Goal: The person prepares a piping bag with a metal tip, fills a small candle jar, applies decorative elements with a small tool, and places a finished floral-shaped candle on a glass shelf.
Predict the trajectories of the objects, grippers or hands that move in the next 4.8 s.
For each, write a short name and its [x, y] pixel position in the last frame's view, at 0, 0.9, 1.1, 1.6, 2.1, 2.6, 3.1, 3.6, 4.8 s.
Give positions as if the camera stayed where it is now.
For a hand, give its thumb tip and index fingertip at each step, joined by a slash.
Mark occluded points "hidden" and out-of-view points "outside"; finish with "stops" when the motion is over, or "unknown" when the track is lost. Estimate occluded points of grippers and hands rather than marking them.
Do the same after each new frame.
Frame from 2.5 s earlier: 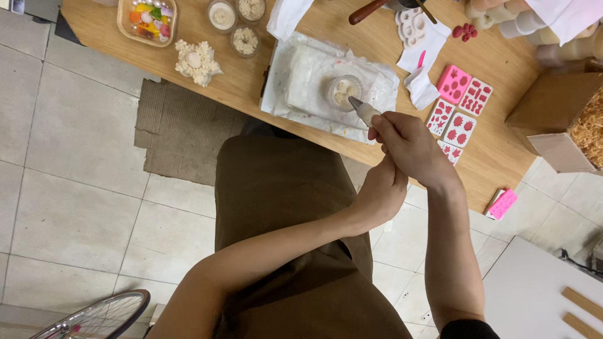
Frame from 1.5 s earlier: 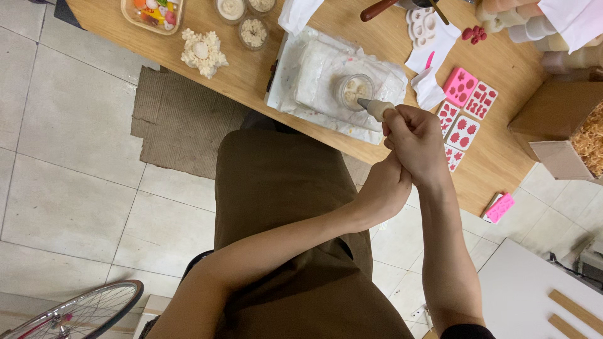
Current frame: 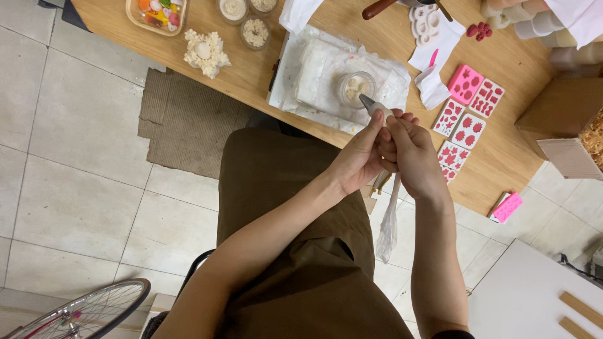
left hand: [372, 111]/[400, 118] [380, 110]/[409, 108] [380, 112]/[409, 113] [378, 114]/[401, 111] [367, 103]/[401, 108] [364, 95]/[394, 103] [369, 96]/[390, 114] [372, 95]/[404, 112] [370, 99]/[421, 97]
right hand: [394, 118]/[387, 142] [395, 115]/[386, 137] [394, 119]/[389, 140] [388, 120]/[397, 115] [388, 123]/[390, 118] [387, 126]/[390, 120] [385, 120]/[385, 115] [385, 118]/[386, 117] [382, 114]/[382, 114]

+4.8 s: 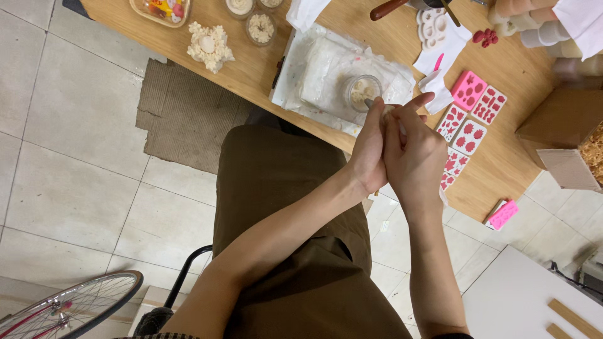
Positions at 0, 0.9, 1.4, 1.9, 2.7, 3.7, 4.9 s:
piping bag with metal tip: [387, 112] [388, 115] [459, 135] [471, 163] [455, 158] [399, 130] [391, 125]
small glass candle jar: [362, 93] [362, 93] [362, 93] [365, 90] [374, 86] [369, 99] [369, 99]
left hand: [379, 100]/[431, 100] [383, 103]/[428, 105] [383, 144]/[368, 123] [375, 111]/[362, 56] [360, 111]/[395, 47] [387, 103]/[403, 121] [386, 114]/[400, 126]
right hand: [391, 116]/[391, 116] [392, 119]/[393, 117] [467, 143]/[461, 153] [479, 173]/[469, 183] [462, 168]/[452, 173] [405, 135]/[407, 134] [391, 133]/[396, 132]

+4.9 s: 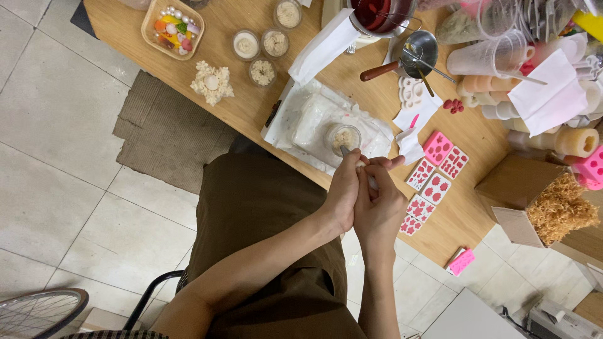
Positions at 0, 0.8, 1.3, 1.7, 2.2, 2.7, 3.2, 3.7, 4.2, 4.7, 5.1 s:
piping bag with metal tip: [362, 163] [364, 163] [363, 163] [363, 163] [368, 162] [404, 178] [427, 208] [451, 234] [433, 242] [408, 188] [374, 177]
small glass candle jar: [344, 139] [344, 139] [344, 139] [344, 139] [344, 139] [344, 139] [354, 136] [393, 177] [412, 183] stops
left hand: [359, 152]/[369, 164] [360, 152]/[382, 167] [360, 151]/[382, 166] [359, 150]/[385, 164] [360, 150]/[379, 165] [335, 150]/[355, 162] [369, 154]/[351, 109] [373, 199]/[386, 165] [443, 237]/[458, 217] [409, 160]/[422, 162] [388, 133]/[403, 146]
right hand: [361, 171]/[365, 171] [364, 171]/[366, 172] [363, 170]/[365, 170] [364, 171]/[366, 174] [368, 168]/[370, 170] [412, 185]/[401, 192] [428, 222]/[417, 225] [447, 248]/[441, 252] [424, 254]/[407, 264] [404, 239]/[381, 237] [370, 237]/[355, 252]

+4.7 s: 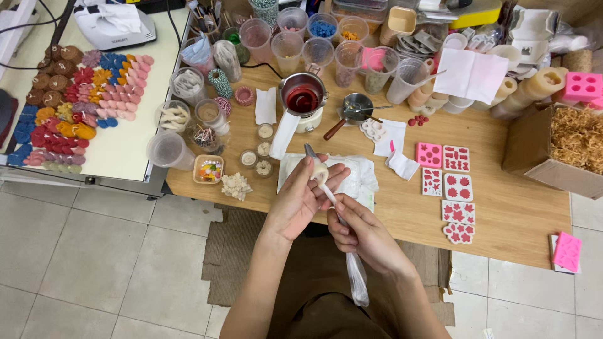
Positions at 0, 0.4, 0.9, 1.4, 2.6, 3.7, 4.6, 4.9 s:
piping bag with metal tip: [320, 175] [302, 182] [301, 187] [308, 185] [335, 192] [295, 187] [297, 187] [292, 194]
left hand: [305, 160]/[325, 160] [292, 156]/[307, 158] [286, 156]/[300, 155] [295, 162]/[314, 150] [348, 198]/[351, 180] [279, 164]/[295, 166] [289, 206]/[284, 189] [295, 194]/[287, 182]
right hand: [340, 205]/[327, 212] [329, 220]/[328, 236] [327, 233]/[331, 245] [324, 221]/[320, 231] [343, 206]/[352, 171] [333, 245]/[329, 239] [323, 154]/[326, 152] [297, 230]/[294, 217]

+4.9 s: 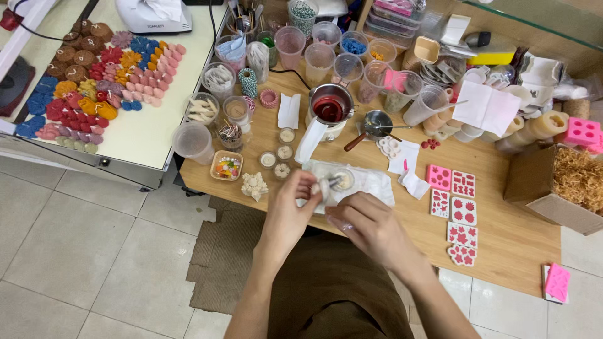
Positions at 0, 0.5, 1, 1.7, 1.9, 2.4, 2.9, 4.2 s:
piping bag with metal tip: [325, 191] [328, 172] [315, 150] outside outside hidden hidden hidden
small glass candle jar: [342, 180] [342, 180] [342, 180] [342, 180] [342, 180] [342, 180] [342, 180] [300, 156]
left hand: [324, 192]/[318, 179] [330, 183]/[314, 142] [310, 157]/[302, 136] outside outside outside outside [201, 219]/[199, 206]
right hand: [332, 228]/[330, 214] [337, 171]/[333, 167] [327, 167]/[321, 154] [205, 157]/[200, 156] [194, 149]/[190, 148] [148, 149]/[152, 151] [139, 147]/[150, 141] [292, 170]/[300, 143]

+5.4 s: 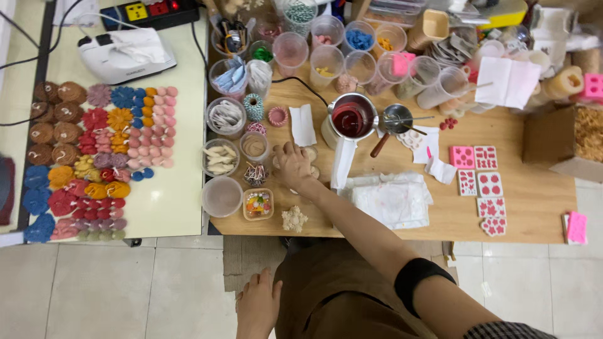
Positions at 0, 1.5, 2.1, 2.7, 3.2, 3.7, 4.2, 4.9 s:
small glass candle jar: [281, 161] [268, 163] stops
small folded white tissue: [441, 170] [439, 164] [428, 169] [407, 178] [420, 183] stops
small pink tool: [429, 152] [429, 152] [429, 152] [429, 152] [440, 152] [405, 208] [348, 241] [353, 244]
left hand: [278, 284]/[266, 273] [419, 245]/[409, 242] [418, 268]/[410, 261] [394, 295]/[380, 289] [381, 294]/[369, 289] [353, 240]/[345, 231] [343, 230]/[343, 219] [342, 233]/[342, 218]
right hand: [276, 170]/[276, 151] [444, 178]/[443, 168] [440, 186]/[439, 179] [413, 178]/[416, 174] [433, 157]/[438, 151] [417, 203]/[409, 196] [355, 221]/[356, 219] [358, 225]/[358, 222]

